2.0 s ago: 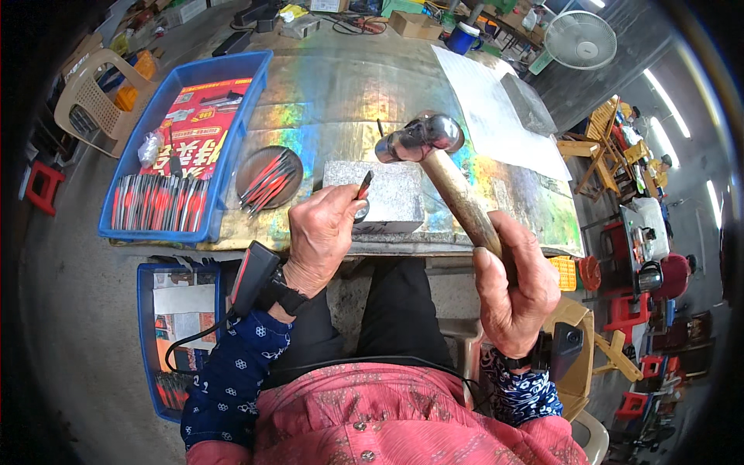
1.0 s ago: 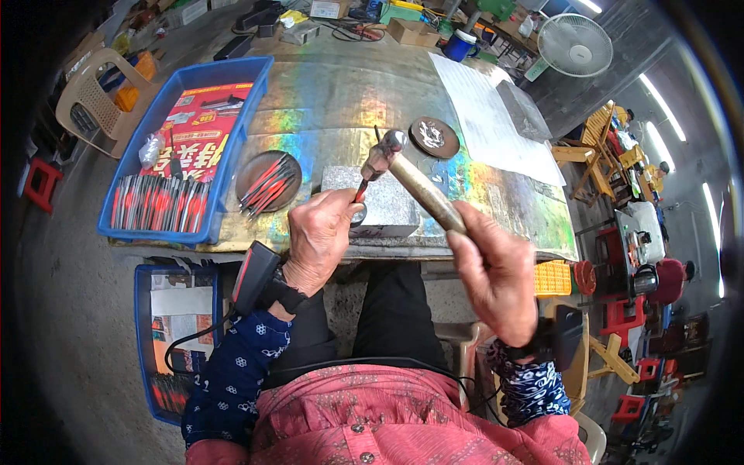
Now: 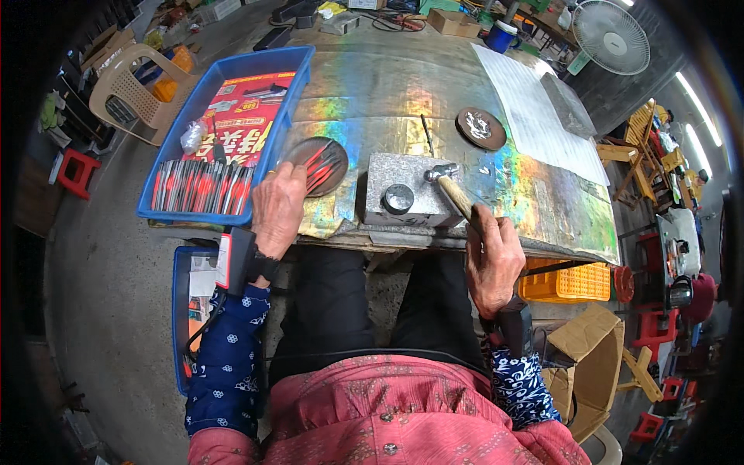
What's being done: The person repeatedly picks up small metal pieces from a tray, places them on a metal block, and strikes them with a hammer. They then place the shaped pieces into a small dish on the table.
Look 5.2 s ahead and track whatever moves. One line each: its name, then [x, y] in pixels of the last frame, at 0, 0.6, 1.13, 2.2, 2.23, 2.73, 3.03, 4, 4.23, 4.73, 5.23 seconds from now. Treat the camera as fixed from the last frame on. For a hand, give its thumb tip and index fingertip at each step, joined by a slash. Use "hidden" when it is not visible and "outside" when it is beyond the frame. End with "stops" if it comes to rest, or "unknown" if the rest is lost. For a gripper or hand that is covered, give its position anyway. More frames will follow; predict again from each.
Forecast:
ball-peen hammer with wooden handle: [458, 196] [445, 196] [443, 194] [458, 209] stops
red and black metal tweezers: hidden hidden hidden hidden hidden [234, 141] [321, 160] [363, 172] [362, 170] [384, 195] [381, 205]
left hand: [295, 181]/[298, 176] [309, 188]/[311, 184] [243, 180]/[239, 177] [230, 182]/[229, 186] [229, 180]/[228, 184] [240, 144]/[239, 139] [324, 160]/[328, 153] [366, 185]/[370, 176] [374, 190]/[373, 182] [395, 207]/[399, 197] [392, 217]/[395, 206]
right hand: [479, 232]/[481, 206] [461, 239]/[468, 206] [465, 235]/[470, 208] [494, 212]/[496, 204] [493, 211]/[494, 202] [486, 205]/[488, 204] [485, 200]/[487, 197] [494, 206]/[495, 198] [494, 210]/[496, 198] [442, 250]/[436, 236] [426, 250]/[431, 237]

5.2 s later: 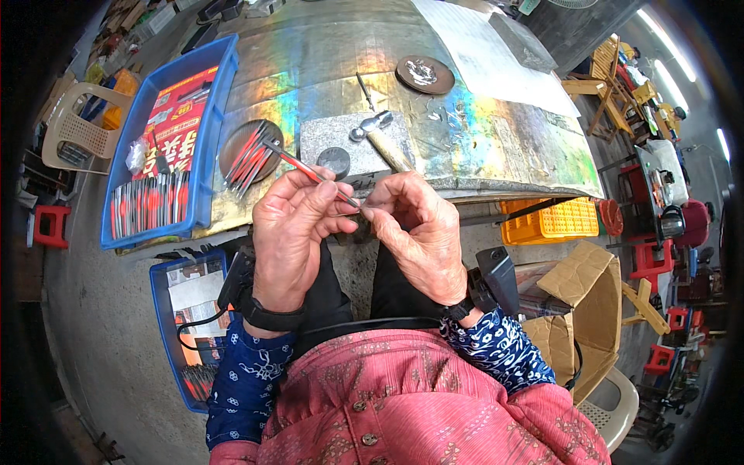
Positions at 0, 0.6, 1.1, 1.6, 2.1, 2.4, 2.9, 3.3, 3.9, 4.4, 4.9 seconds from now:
ball-peen hammer with wooden handle: [392, 155] [392, 155] [392, 155] [391, 155] [392, 155] [408, 131] [390, 113] [389, 103] [394, 98] [419, 123] [404, 146]
red and black metal tweezers: [312, 174] [309, 182] [295, 165] [301, 136] [327, 144] [333, 135] [340, 134] [341, 134] [341, 129] [305, 119] [252, 141]
small white tweezer tip: [359, 206] [359, 210] [344, 189] hidden hidden hidden hidden hidden hidden [329, 161] [295, 170]
left hand: [324, 185]/[328, 172] [325, 193]/[329, 181] [314, 171]/[315, 164] [319, 147]/[319, 140] [331, 155]/[326, 146] [335, 146]/[330, 135] [336, 147]/[333, 134] [336, 147]/[332, 135] [336, 145]/[332, 134] [319, 138]/[320, 130] [268, 149]/[272, 144]
right hand: [373, 213]/[374, 197] [369, 218]/[374, 211] [357, 197]/[365, 189] [411, 192]/[417, 159] [416, 191]/[417, 158] [433, 168]/[435, 141] [446, 160]/[445, 120] [436, 151]/[429, 113] [442, 139]/[439, 114] [451, 159]/[451, 134] [425, 178]/[428, 149]

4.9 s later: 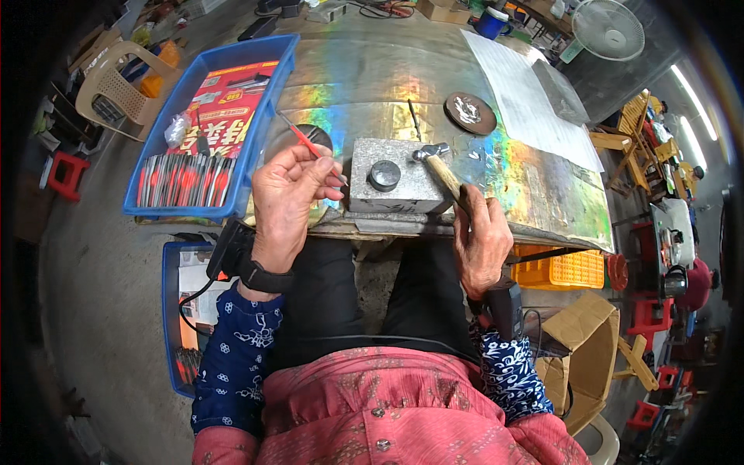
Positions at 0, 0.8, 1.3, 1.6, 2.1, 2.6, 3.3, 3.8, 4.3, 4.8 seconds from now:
ball-peen hammer with wooden handle: [448, 180] [435, 178] [431, 176] [429, 175] [448, 187] stops
red and black metal tweezers: hidden hidden hidden hidden hidden [204, 138] [352, 150] [359, 158] [354, 172] [359, 191]
left hand: [324, 157]/[327, 153] [283, 175]/[285, 171] [220, 172]/[220, 156] [229, 178]/[231, 155] [217, 179]/[215, 155] [211, 142]/[212, 141] [359, 158]/[355, 149] [363, 171]/[357, 164] [370, 182]/[368, 174] [369, 195]/[372, 189]
right hand: [460, 213]/[468, 186] [444, 219]/[458, 186] [449, 217]/[459, 186] [449, 217]/[460, 186] [476, 204]/[483, 190] [485, 195]/[487, 191] [478, 191]/[484, 183] [482, 196]/[481, 186] [430, 225]/[431, 218] [411, 227]/[410, 223]

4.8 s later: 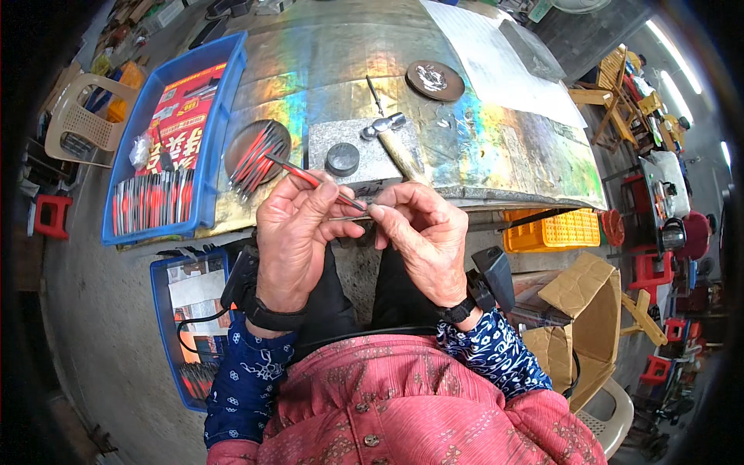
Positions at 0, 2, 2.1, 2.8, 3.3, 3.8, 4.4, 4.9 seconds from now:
ball-peen hammer with wooden handle: [402, 158] [399, 155] [399, 155] [420, 129] [404, 108] [470, 55] [421, 138] [400, 159]
red and black metal tweezers: [314, 181] [313, 133] [313, 133] [345, 140] [347, 142] [347, 142] [307, 122] [243, 150]
left hand: [324, 184]/[328, 177] [331, 143]/[330, 139] [331, 143]/[330, 139] [345, 151]/[342, 140] [347, 151]/[341, 139] [346, 150]/[343, 139] [324, 137]/[326, 128] [262, 157]/[263, 148]
right hand: [375, 210]/[374, 206] [416, 200]/[421, 165] [416, 200]/[421, 165] [458, 185]/[462, 145] [458, 164]/[455, 116] [485, 147]/[482, 91] [450, 177]/[452, 146] [422, 197]/[423, 162]

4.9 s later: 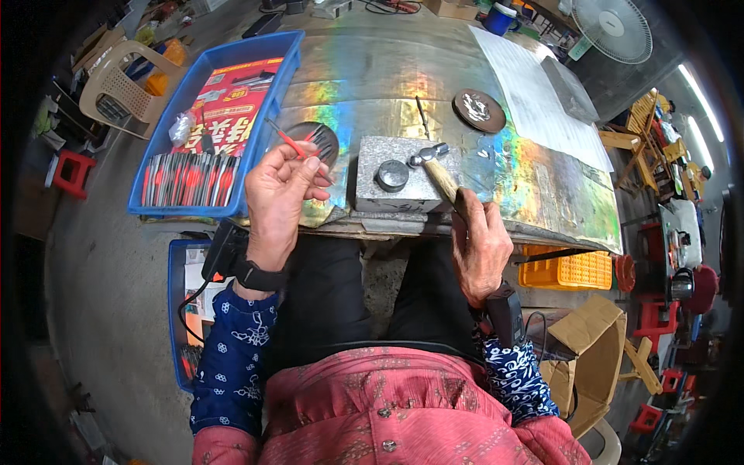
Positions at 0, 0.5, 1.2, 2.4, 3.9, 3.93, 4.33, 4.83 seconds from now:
ball-peen hammer with wooden handle: [444, 183] [431, 180] [424, 177] [446, 186] stops
red and black metal tweezers: hidden hidden hidden hidden [360, 161] [360, 162] [365, 182] [362, 189]
left hand: [314, 158]/[315, 149] [287, 169]/[288, 165] [222, 165]/[223, 147] [217, 173]/[212, 175] [364, 172]/[364, 165] [365, 172]/[365, 165] [374, 187]/[375, 179] [374, 196]/[376, 186]
right hand: [457, 222]/[464, 189] [443, 222]/[455, 188] [447, 225]/[460, 188] [497, 196]/[496, 186] [474, 200]/[472, 192] [470, 203]/[468, 195] [424, 232]/[421, 215] [416, 233]/[417, 224]

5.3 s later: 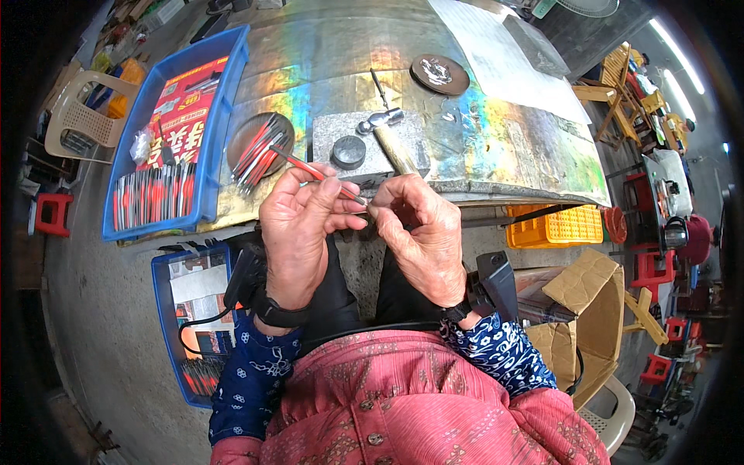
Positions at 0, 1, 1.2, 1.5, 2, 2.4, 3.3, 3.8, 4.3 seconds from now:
ball-peen hammer with wooden handle: [396, 153] [396, 153] [396, 153] [392, 149] [393, 148] [401, 146] [402, 80] [583, 24] [436, 117]
red and black metal tweezers: [316, 173] [307, 160] [299, 140] [316, 123] [318, 125] [347, 135] [354, 134] stops
small white tweezer tip: [364, 201] [354, 184] [344, 165] hidden hidden hidden hidden hidden hidden
left hand: [331, 178]/[332, 169] [322, 164]/[326, 156] [318, 144]/[320, 138] [334, 132]/[334, 128] [334, 135]/[335, 130] [350, 144]/[344, 136] [354, 142]/[348, 134] [353, 145]/[349, 134] [349, 141]/[346, 130]
right hand: [380, 213]/[382, 204] [365, 192]/[374, 189] [387, 189]/[396, 176] [409, 195]/[416, 159] [406, 199]/[416, 161] [422, 185]/[428, 153] [471, 161]/[468, 112] [546, 136]/[540, 76] [477, 162]/[474, 136]

